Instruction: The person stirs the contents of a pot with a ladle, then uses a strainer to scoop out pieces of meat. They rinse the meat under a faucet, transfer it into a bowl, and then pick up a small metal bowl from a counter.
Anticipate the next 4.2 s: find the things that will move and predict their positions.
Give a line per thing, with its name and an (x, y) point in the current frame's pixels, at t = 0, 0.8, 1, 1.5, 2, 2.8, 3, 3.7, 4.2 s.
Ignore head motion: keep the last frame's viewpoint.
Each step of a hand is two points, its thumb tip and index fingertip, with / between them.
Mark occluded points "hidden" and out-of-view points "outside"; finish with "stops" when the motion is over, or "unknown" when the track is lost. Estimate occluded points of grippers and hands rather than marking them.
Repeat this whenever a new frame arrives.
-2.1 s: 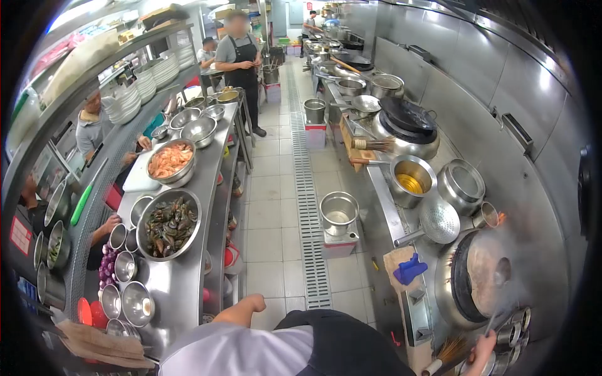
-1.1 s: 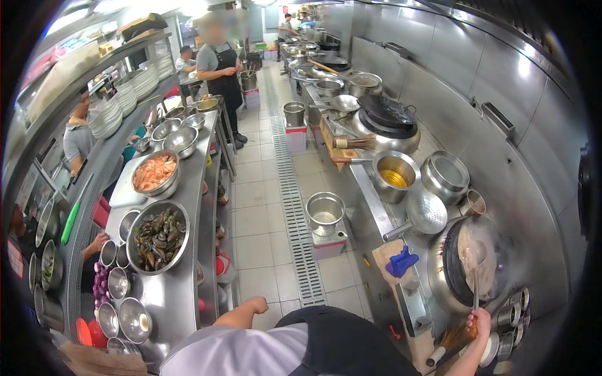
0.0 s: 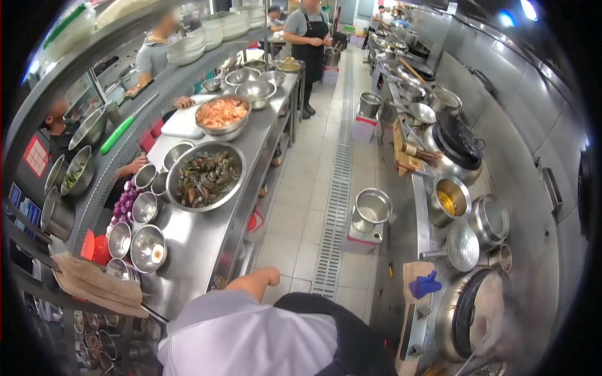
left hand: (273, 282)/(270, 282) (260, 293)/(258, 293) (257, 295)/(255, 295) (261, 290)/(259, 290) (261, 285)/(261, 286) (246, 289)/(250, 287) (251, 279)/(250, 281) (247, 275)/(246, 276) (247, 273)/(246, 274)

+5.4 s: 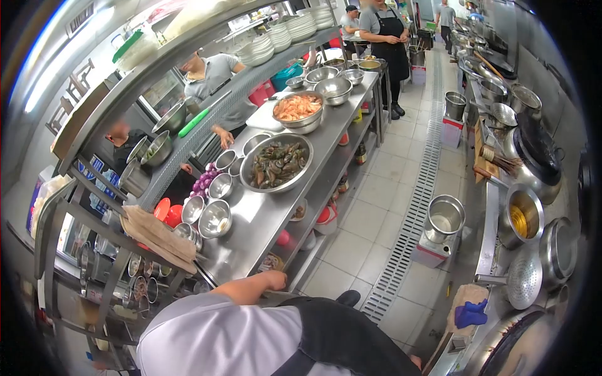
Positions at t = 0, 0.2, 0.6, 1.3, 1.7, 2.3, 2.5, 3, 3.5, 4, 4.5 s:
perforated metal strainer with handle: (520, 276) (520, 276) (520, 276) (520, 276) (520, 276) (520, 276) (520, 276) (520, 276) (520, 276) (519, 282) (559, 271)
left hand: (283, 286)/(283, 283) (288, 286)/(289, 283) (300, 279)/(297, 279) (352, 171)/(356, 166) (327, 268)/(328, 266) (353, 285)/(353, 281) (353, 294)/(352, 291) (362, 293)/(362, 290) (445, 265)/(440, 264) (493, 296)/(491, 293) (522, 301)/(523, 291)

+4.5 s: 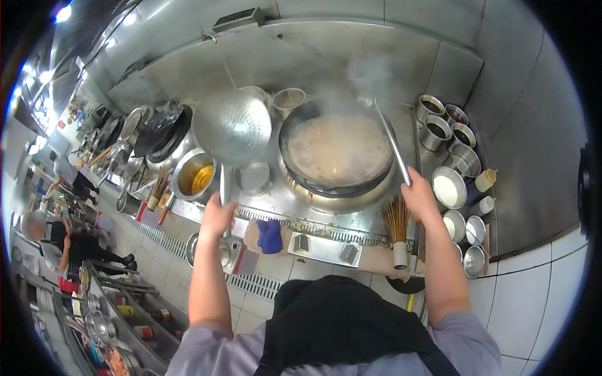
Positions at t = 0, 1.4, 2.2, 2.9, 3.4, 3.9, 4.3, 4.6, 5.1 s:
long metal ladle with wooden handle: (391, 139) (367, 134) (404, 138) (384, 143) (257, 106) (231, 122) (233, 137) (242, 118) (231, 120)
perforated metal strainer with handle: (231, 136) (311, 144) (324, 145) (303, 146) (229, 172) (238, 169) (236, 168) stops
pile of meat pieces: hidden (309, 135) (323, 136) (301, 139) (224, 164) (235, 163) stops
left hand: (236, 201)/(231, 198) (288, 188)/(290, 188) (306, 203)/(309, 200) (292, 202)/(297, 199) (229, 219)/(230, 217) (239, 213)/(238, 214) (232, 213)/(236, 217) (226, 210)/(233, 214) (215, 237)/(224, 241)
right hand: (405, 184)/(407, 164) (389, 211)/(398, 186) (409, 212)/(419, 187) (402, 200)/(404, 180) (273, 126)/(274, 126) (240, 127)/(239, 130) (250, 143)/(246, 147) (256, 139)/(257, 141) (240, 123)/(238, 127)

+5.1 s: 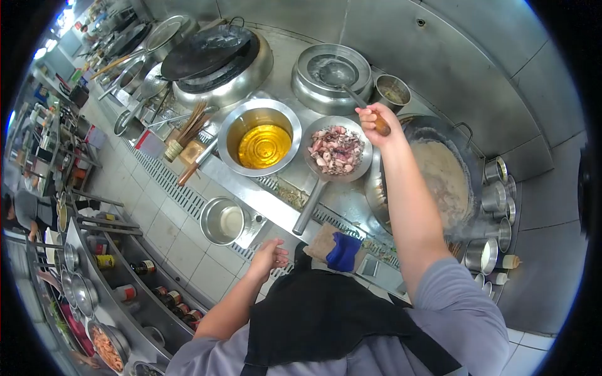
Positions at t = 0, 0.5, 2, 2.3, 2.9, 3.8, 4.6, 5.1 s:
long metal ladle with wooden handle: (355, 96) (390, 159) (446, 163) (478, 158) (472, 167) (456, 171) (454, 174) (450, 184)
perforated metal strainer with handle: (333, 156) (337, 157) (372, 142) (375, 148) (368, 159) (374, 140) (373, 164) (390, 127)
pile of meat pieces: (336, 149) (338, 152) (378, 126) (379, 139) (372, 148) (384, 127) (381, 157) (396, 120)
left hand: (275, 238)/(283, 242) (302, 211)/(302, 212) (335, 229)/(335, 219) (334, 225)/(335, 215) (327, 229)/(328, 221) (331, 227)/(331, 215) (330, 232)/(333, 224) (334, 203)/(339, 197)
right hand: (368, 109)/(361, 111) (411, 189)/(400, 188) (440, 226)/(436, 207) (474, 237)/(467, 213) (467, 241)/(460, 218) (443, 228)/(441, 212) (443, 234)/(441, 218) (439, 238)/(437, 226)

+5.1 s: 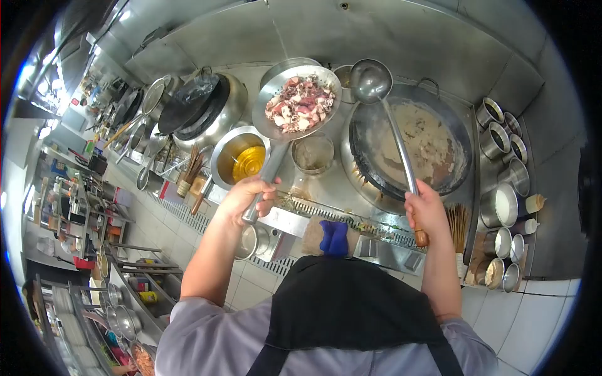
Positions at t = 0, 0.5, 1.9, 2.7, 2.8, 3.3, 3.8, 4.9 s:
long metal ladle with wooden handle: (397, 137) (380, 152) (375, 237) (357, 226) (358, 226) (362, 223) (374, 223) (365, 220)
perforated metal strainer with handle: (294, 111) (299, 92) (325, 168) (319, 155) (321, 156) (322, 156) (325, 154) (296, 138)
pile of meat pieces: (300, 103) (305, 85) (321, 161) (318, 149) (318, 150) (320, 150) (324, 146) (300, 131)
left hand: (270, 186)/(278, 182) (274, 171)/(282, 166) (349, 239)/(348, 243) (337, 225)/(337, 230) (338, 224)/(337, 229) (342, 225)/(341, 229) (349, 223)/(348, 227) (291, 204)/(287, 207)
right hand: (406, 196)/(402, 184) (391, 201)/(387, 198) (418, 232)/(395, 245) (405, 224)/(381, 238) (405, 224)/(381, 238) (408, 220)/(384, 232) (416, 219)/(393, 232) (387, 261)/(381, 254)

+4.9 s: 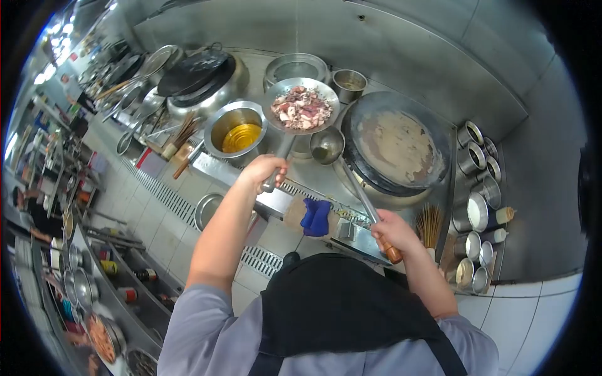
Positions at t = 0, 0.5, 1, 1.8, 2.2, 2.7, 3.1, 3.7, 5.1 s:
long metal ladle with wooden handle: (357, 186) (360, 195) (434, 173) (419, 172) (407, 172) (406, 173) (407, 176) (415, 170) hidden
perforated metal strainer with handle: (299, 112) (299, 131) (297, 148) stops
pile of meat pieces: (302, 108) (301, 127) (301, 145) stops
left hand: (288, 164)/(284, 166) (282, 171)/(279, 173) (280, 190)/(279, 191) (257, 188)/(267, 197) (249, 210)/(259, 218) (254, 234)/(258, 241) (255, 241)/(257, 247) (242, 264)/(241, 270) outside
right hand: (375, 227)/(368, 222) (379, 251)/(379, 231) (438, 247)/(442, 219) (419, 199)/(417, 197) (419, 198)/(410, 194) (422, 202)/(412, 199) (425, 206)/(412, 202) (427, 219)/(428, 207) (281, 296)/(272, 290)

